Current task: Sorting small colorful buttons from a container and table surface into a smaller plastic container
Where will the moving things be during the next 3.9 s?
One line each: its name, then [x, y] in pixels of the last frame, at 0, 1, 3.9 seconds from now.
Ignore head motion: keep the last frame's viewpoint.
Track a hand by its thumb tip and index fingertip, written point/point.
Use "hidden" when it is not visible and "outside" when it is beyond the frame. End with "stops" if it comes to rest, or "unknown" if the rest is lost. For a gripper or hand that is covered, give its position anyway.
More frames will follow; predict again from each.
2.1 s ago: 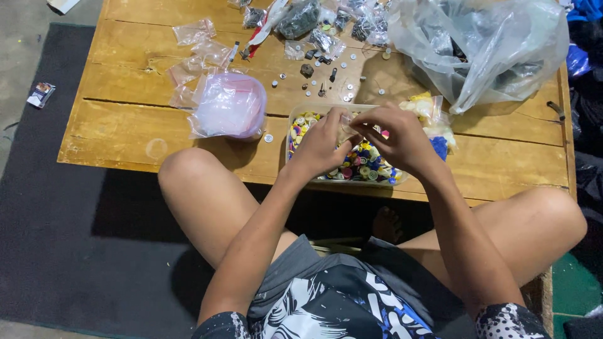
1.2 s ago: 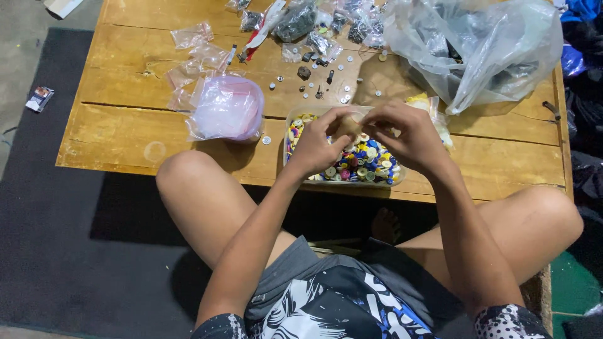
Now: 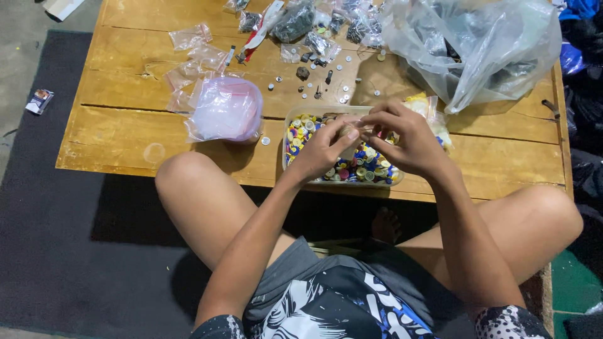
left hand: [358, 132]/[369, 117] [358, 131]/[367, 133] [237, 114]/[225, 95]
right hand: [367, 137]/[361, 122] [365, 135]/[371, 133] [383, 188]/[377, 173]

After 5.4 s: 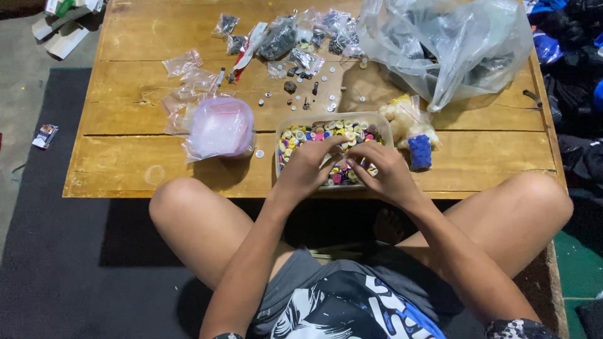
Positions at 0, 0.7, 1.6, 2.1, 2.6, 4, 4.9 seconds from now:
small clear zip bag: [341, 157] [345, 153] [348, 167] [342, 144] [349, 138] [331, 145] [339, 146]
left hand: [338, 159]/[348, 140] [347, 155]/[343, 146] [350, 165]/[344, 167] [322, 131]/[324, 129] [322, 129]/[320, 115] [339, 156]/[336, 124] [347, 161]/[345, 130]
right hand: [350, 164]/[344, 154] [357, 157]/[359, 154] [350, 164]/[350, 153] [358, 150]/[354, 141] [370, 141]/[369, 135] [368, 161]/[367, 155] [369, 145]/[367, 136]

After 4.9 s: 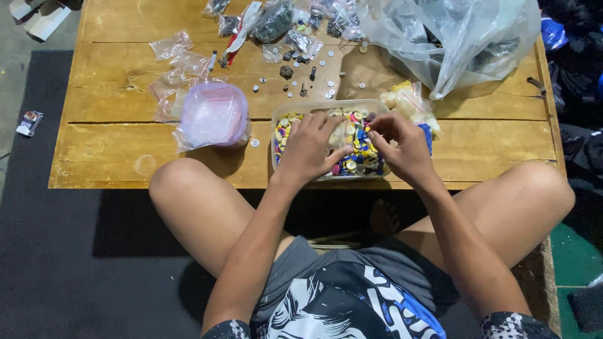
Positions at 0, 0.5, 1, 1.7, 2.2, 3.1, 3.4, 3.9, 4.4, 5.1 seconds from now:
small clear zip bag: [338, 135] [336, 128] [329, 122] [337, 131] [343, 141] [337, 131] [335, 133] [337, 136] [341, 147] [340, 149]
left hand: [347, 151]/[345, 118] [352, 137]/[341, 107] [352, 124]/[339, 102] [357, 140]/[348, 109] [353, 155]/[351, 121] [355, 138]/[349, 112] [353, 140]/[348, 114] [353, 144]/[346, 117] [358, 158]/[357, 126] [351, 165]/[351, 130]
right hand: [370, 134]/[369, 124] [374, 126]/[371, 118] [361, 153]/[356, 144] [361, 148]/[356, 131] [359, 141]/[358, 129] [363, 159]/[355, 147] [360, 161]/[353, 149] [359, 160]/[358, 154] [361, 156]/[365, 152] [356, 147]/[355, 139]

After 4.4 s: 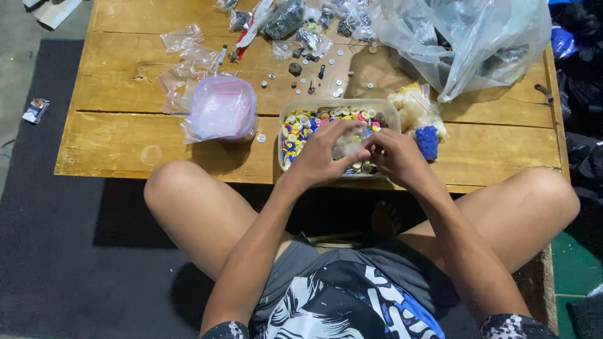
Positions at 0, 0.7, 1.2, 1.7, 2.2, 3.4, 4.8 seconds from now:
small clear zip bag: [349, 145] [348, 147] [337, 128] [330, 130] [342, 142] [354, 140] [347, 148]
left hand: [366, 156]/[366, 124] [358, 162]/[359, 128] [355, 135]/[348, 111] [349, 137]/[341, 112] [351, 156]/[350, 125] [347, 146]/[347, 113] [362, 164]/[355, 129]
right hand: [368, 155]/[371, 151] [364, 145]/[363, 136] [371, 151]/[365, 143] [365, 149]/[362, 146] [361, 140]/[358, 136] [367, 149]/[364, 135] [364, 147]/[360, 141]

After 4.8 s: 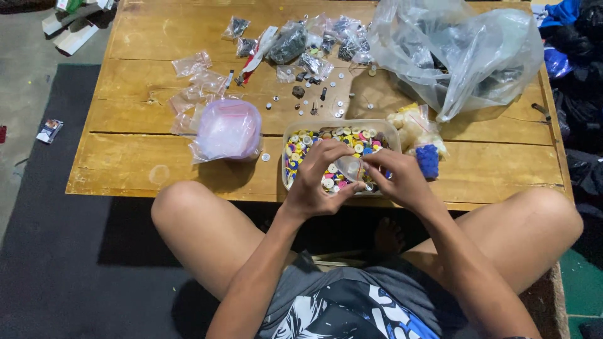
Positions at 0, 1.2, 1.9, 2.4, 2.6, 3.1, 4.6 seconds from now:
small clear zip bag: [349, 168] [319, 146] [345, 159] [325, 140] [330, 142] [338, 150] [328, 144]
left hand: [363, 184]/[355, 151] [331, 140]/[324, 128] [349, 175]/[351, 142] [340, 139]/[328, 123] [343, 143]/[330, 121] [351, 158]/[345, 129] [341, 139]/[337, 130]
right hand: [365, 165]/[361, 160] [356, 178]/[352, 168] [364, 156]/[361, 148] [350, 179]/[348, 169] [355, 179]/[351, 168] [365, 162]/[361, 156] [360, 172]/[360, 163]

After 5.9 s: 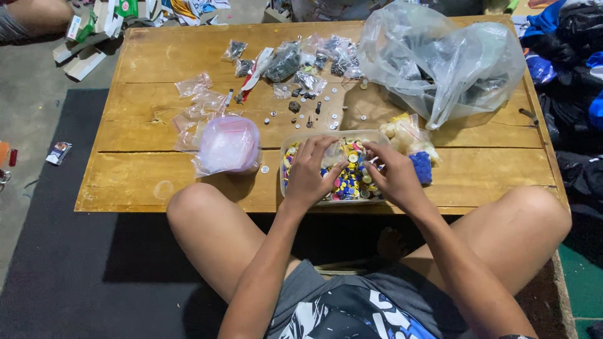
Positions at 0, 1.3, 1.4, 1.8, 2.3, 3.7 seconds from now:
small clear zip bag: [333, 155] [334, 158] [336, 159] [347, 168] [349, 168] [330, 155]
left hand: [347, 163]/[338, 138] [347, 168]/[342, 141] [348, 171]/[344, 143] [349, 181]/[353, 152] [354, 181]/[357, 152] [343, 154]/[340, 143]
right hand: [366, 164]/[363, 148] [362, 162]/[362, 158] [365, 160]/[364, 155] [360, 162]/[358, 161] [363, 159]/[360, 157] [356, 172]/[354, 167]

